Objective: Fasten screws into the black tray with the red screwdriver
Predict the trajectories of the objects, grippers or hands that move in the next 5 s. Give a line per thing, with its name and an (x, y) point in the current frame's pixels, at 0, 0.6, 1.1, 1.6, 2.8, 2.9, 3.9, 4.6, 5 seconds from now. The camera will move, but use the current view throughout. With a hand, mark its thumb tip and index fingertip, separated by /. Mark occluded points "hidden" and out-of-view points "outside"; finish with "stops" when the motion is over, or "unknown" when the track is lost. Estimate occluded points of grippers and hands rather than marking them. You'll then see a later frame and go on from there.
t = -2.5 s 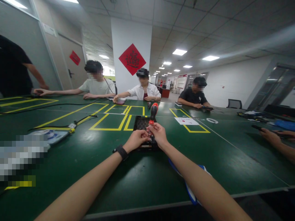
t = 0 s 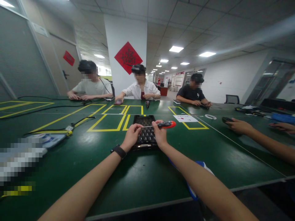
left hand: (141, 129)/(143, 127) (138, 130)/(141, 130) (138, 130)/(141, 131) (137, 130)/(141, 131) (137, 129)/(138, 128) (137, 130)/(138, 128) (142, 133)/(140, 130) (142, 136)/(142, 131) (141, 136)/(144, 133)
right hand: (155, 123)/(154, 123) (152, 125)/(152, 124) (154, 123)/(154, 123) (156, 122)/(156, 121) (161, 121)/(161, 122) (163, 121)/(163, 122) (165, 120)/(165, 124) (165, 119)/(166, 123) (161, 118)/(162, 118)

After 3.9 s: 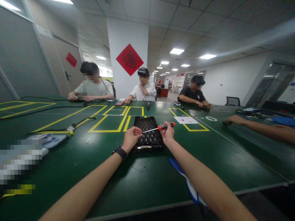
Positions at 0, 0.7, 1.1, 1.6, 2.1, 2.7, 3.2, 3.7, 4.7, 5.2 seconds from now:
left hand: (143, 135)/(141, 132) (143, 137)/(143, 132) (141, 138)/(145, 135) (141, 137)/(145, 134) (140, 136)/(145, 134) (141, 136)/(145, 133) (141, 136)/(146, 131) (141, 136)/(146, 132) (142, 135)/(147, 135) (146, 139)/(150, 143)
right hand: (166, 122)/(166, 125) (166, 121)/(166, 125) (162, 120)/(163, 120) (153, 124)/(153, 125) (155, 123)/(154, 125) (155, 123)/(154, 125) (155, 123)/(154, 125) (155, 123)/(154, 126) (159, 123)/(158, 125) (155, 124)/(155, 127)

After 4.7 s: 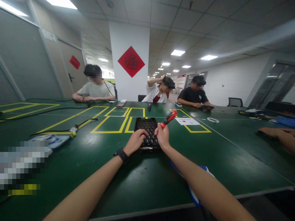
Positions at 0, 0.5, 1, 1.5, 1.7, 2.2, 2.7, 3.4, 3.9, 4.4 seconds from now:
red and black screwdriver: (164, 124) (160, 124) (160, 124) (160, 124) (160, 124) (160, 124) (160, 124) (159, 124) (157, 123) (153, 121)
left hand: (142, 136)/(148, 136) (147, 140)/(151, 144) (148, 141)/(151, 146) (148, 141)/(150, 146) (148, 141)/(150, 146) (148, 141)/(150, 146) (148, 141)/(150, 147) (154, 144)/(149, 143) stops
right hand: (160, 124)/(159, 126) (155, 125)/(156, 128) (155, 125)/(156, 129) (155, 125)/(156, 129) (155, 126)/(156, 129) (156, 125)/(156, 129) (156, 125)/(157, 129) (155, 125)/(156, 128) (153, 126)/(152, 125) (152, 127)/(149, 129)

